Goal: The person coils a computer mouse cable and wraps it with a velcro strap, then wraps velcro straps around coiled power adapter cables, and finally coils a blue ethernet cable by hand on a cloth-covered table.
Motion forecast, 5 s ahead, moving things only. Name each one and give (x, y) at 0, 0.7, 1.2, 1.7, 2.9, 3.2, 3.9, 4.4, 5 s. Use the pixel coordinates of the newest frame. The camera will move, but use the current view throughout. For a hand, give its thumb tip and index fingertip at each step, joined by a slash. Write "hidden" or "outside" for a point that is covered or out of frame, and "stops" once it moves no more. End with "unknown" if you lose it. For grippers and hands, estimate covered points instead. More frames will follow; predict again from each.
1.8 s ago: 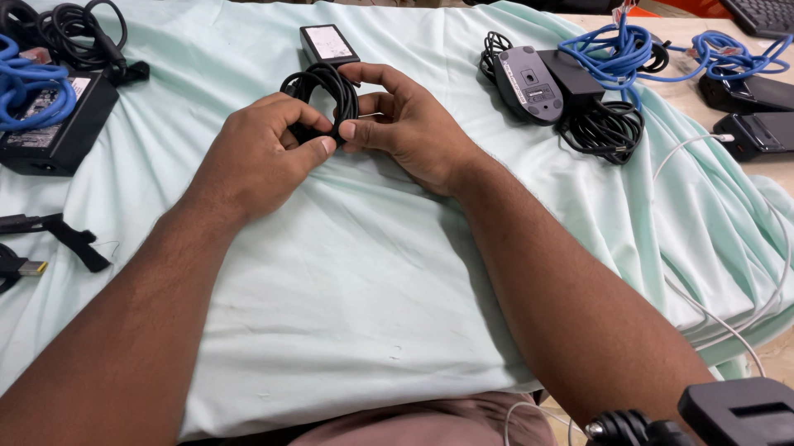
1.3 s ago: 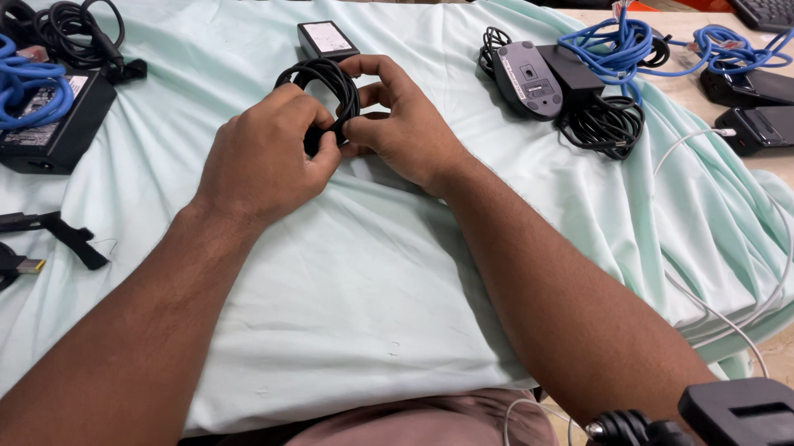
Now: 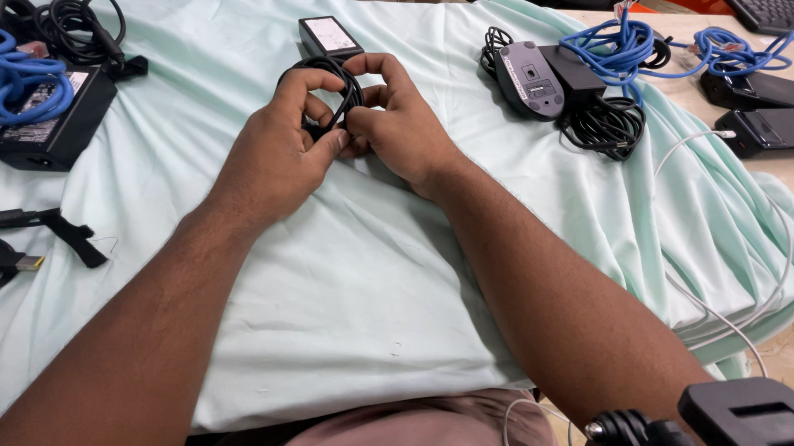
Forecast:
black power adapter with coiled cable: (326, 68) (343, 74) (351, 87) (351, 87) (495, 78) (505, 81) (529, 90) stops
tangled blue ethernet cable: (27, 83) (27, 83) (27, 83) (27, 83) (27, 83) (27, 83) (27, 83) (27, 83) (231, 96)
left hand: (342, 139)/(334, 89) (324, 135)/(297, 153) (316, 145)/(296, 142) (308, 133)/(297, 104) (463, 150)/(463, 104) (470, 149)/(462, 141) (334, 139)/(314, 96) (105, 153)/(26, 117) (191, 124)/(177, 73)
right hand: (352, 124)/(350, 68) (353, 94)/(369, 84) (360, 125)/(371, 114) (350, 126)/(367, 63) (514, 112)/(525, 66) (474, 70)/(468, 24) (345, 94)/(371, 56) (142, 153)/(138, 108) (220, 49)/(192, 86)

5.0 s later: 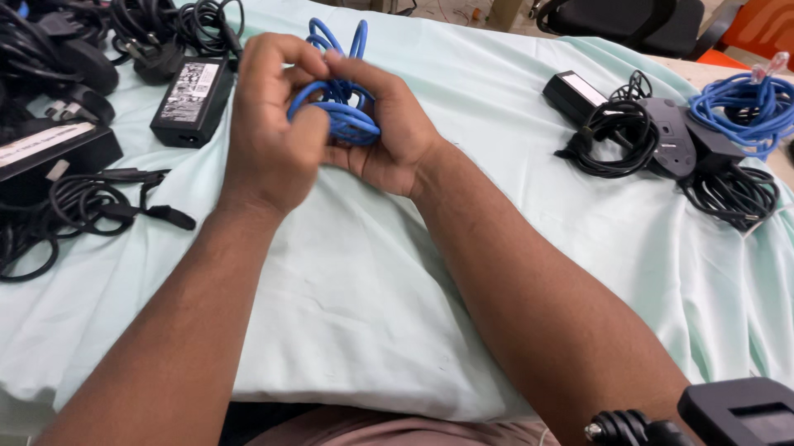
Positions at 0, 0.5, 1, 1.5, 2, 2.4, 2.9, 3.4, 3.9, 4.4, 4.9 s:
tangled blue ethernet cable: (337, 94) (422, 118) (436, 104) (433, 97) (433, 92) (421, 100) (417, 110) (416, 120) (424, 133) (465, 113) (474, 107)
left hand: (306, 115)/(305, 70) (406, 82)/(399, 73) (418, 114)/(408, 82) (403, 109)/(399, 74) (416, 84)/(389, 95) (396, 98)/(360, 69) (439, 123)/(400, 99) (403, 105)/(402, 109) (410, 117)/(398, 87) (404, 99)/(411, 129) (389, 114)/(408, 102)
right hand: (341, 53)/(307, 83) (430, 108)/(401, 122) (445, 86)/(435, 98) (447, 113)/(448, 90) (449, 105)/(461, 106) (443, 109)/(449, 105) (440, 113)/(450, 99) (447, 112)/(450, 94) (442, 123)/(429, 114) (487, 75)/(468, 102) (506, 62)/(465, 91)

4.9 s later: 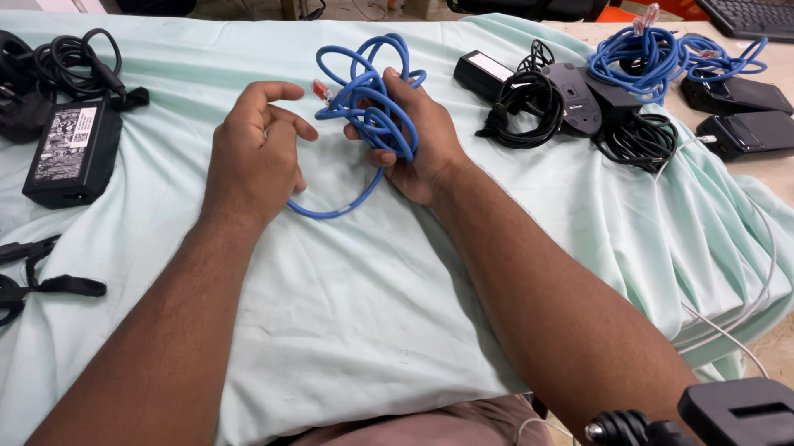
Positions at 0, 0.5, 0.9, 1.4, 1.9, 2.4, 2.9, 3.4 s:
tangled blue ethernet cable: (371, 111) (347, 106) (304, 103) (315, 118) (315, 117) (308, 130) (305, 135) (341, 101)
left hand: (282, 131)/(304, 114) (330, 125)/(316, 136) (252, 86)/(265, 107) (304, 130)/(279, 101) (295, 122)/(275, 118) (295, 116)/(289, 134) (264, 140)/(254, 71) (284, 110)/(224, 65)
right hand: (391, 63)/(358, 96) (364, 64)/(357, 82) (335, 88)/(332, 113) (338, 104)/(325, 94) (344, 95)/(333, 83) (323, 111)/(315, 98) (332, 109)/(326, 103) (387, 74)/(387, 66)

